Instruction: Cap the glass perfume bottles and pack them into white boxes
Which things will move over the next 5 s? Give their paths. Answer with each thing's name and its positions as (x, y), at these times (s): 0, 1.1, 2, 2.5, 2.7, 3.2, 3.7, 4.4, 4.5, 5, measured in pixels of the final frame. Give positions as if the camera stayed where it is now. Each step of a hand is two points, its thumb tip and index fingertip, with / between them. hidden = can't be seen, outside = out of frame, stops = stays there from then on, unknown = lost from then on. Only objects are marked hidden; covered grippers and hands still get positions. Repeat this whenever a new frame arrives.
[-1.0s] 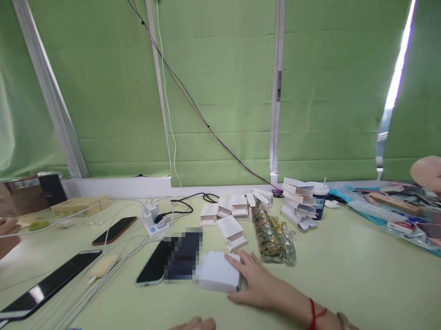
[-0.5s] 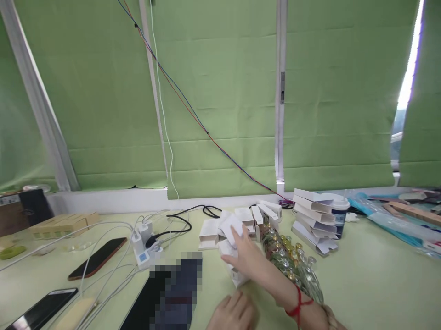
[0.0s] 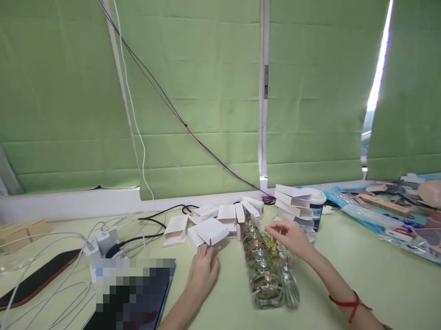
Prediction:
glass perfume bottle with gold collar: (267, 293) (270, 293) (265, 297) (253, 301) stops
left hand: (215, 259)/(219, 257) (258, 308)/(257, 280) (253, 311)/(257, 292) (255, 301)/(252, 284) (258, 296)/(254, 287) (256, 290)/(254, 284) stops
right hand: (267, 228)/(267, 236) (272, 244)/(276, 254) (283, 269)/(279, 264) (275, 250)/(275, 249) (266, 250)/(263, 245) (277, 251)/(280, 252) (278, 263)/(276, 256) (279, 258)/(277, 258) (277, 248)/(274, 249) (267, 245)/(262, 239)

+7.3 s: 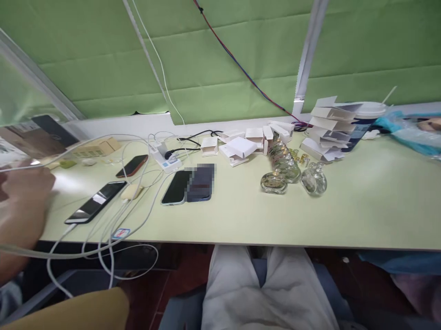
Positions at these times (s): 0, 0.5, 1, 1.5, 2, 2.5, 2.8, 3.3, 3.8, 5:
glass perfume bottle with gold collar: (274, 184) (274, 184) (274, 184) (257, 189) (254, 193) (253, 193) (249, 193) (248, 192) (248, 191) (251, 186)
small gold spray nozzle: hidden hidden (274, 178) (254, 166) (250, 173) (249, 175) (248, 178) (250, 177) stops

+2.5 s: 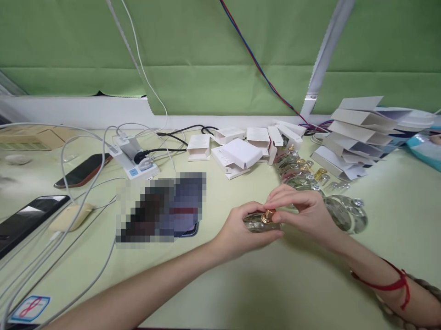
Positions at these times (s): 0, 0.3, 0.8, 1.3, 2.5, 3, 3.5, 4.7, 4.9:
glass perfume bottle with gold collar: (262, 223) (257, 223) (256, 222) (256, 221) (262, 219) (264, 220) (261, 219) (242, 179) (242, 179)
glass perfume bottle with silver collar: (347, 214) (347, 214) (347, 214) (347, 214) (347, 214) (347, 214) (347, 214) (330, 228) (286, 226)
small gold spray nozzle: (269, 214) (266, 217) (269, 215) (269, 214) (265, 207) (269, 209) hidden hidden hidden
gold bottle cap: hidden hidden hidden hidden (315, 172) (315, 185) (271, 207) (244, 163) (244, 163)
left hand: (283, 234)/(275, 224) (283, 235)/(274, 224) (283, 235)/(276, 220) (283, 235)/(276, 220) (282, 229)/(272, 214) (284, 230)/(274, 216) (279, 226)/(277, 211) (278, 241)/(284, 221) (283, 251)/(281, 205)
right hand: (267, 220)/(265, 211) (262, 225)/(264, 216) (266, 225)/(256, 189) (268, 224)/(255, 191) (320, 172)/(318, 166) (337, 180)/(342, 164) (273, 210)/(267, 205) (323, 230)/(344, 192) (295, 248)/(311, 187)

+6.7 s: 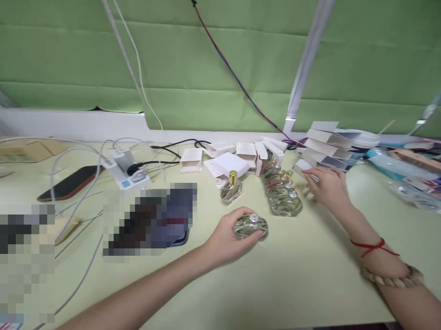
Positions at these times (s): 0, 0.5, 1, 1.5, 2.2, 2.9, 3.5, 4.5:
glass perfume bottle with silver collar: (251, 227) (251, 226) (255, 232) (253, 237) (254, 237) (258, 231) (257, 227) (255, 227)
small gold spray nozzle: hidden (292, 184) (292, 182) (260, 222) (262, 226) (280, 201) (297, 186) hidden
left hand: (264, 232)/(259, 223) (263, 230)/(258, 220) (264, 237)/(262, 227) (266, 244)/(267, 230) (268, 245)/(267, 232) (258, 244)/(265, 222) (260, 233)/(260, 222) (259, 232)/(260, 222)
right hand: (307, 177)/(302, 177) (298, 187)/(292, 190) (295, 187)/(294, 183) (264, 230)/(255, 219) (267, 238)/(264, 231) (281, 202)/(279, 198) (302, 187)/(297, 189) (297, 184)/(292, 187)

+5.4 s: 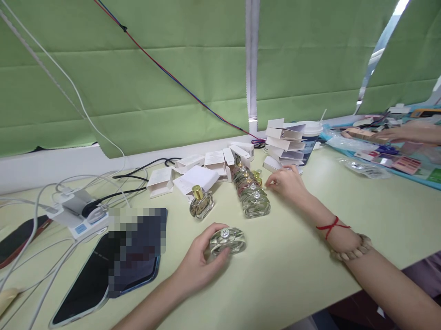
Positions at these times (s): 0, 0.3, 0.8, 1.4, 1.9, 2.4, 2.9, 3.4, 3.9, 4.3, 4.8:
small silver spray nozzle: hidden hidden hidden hidden (264, 189) (241, 195) (226, 234) stops
right hand: (271, 184)/(267, 186) (268, 196)/(266, 196) (272, 211)/(269, 203) (269, 201)/(269, 205) (269, 192)/(267, 197) (245, 198)/(241, 193) (229, 240)/(218, 224) (228, 243)/(220, 222) (226, 243)/(218, 216) (227, 242)/(221, 232) (228, 241)/(224, 232)

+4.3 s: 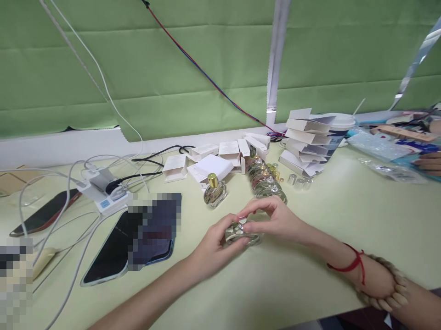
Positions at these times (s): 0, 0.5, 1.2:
right hand: (243, 231)/(237, 220) (244, 230)/(240, 220) (292, 176)/(286, 174)

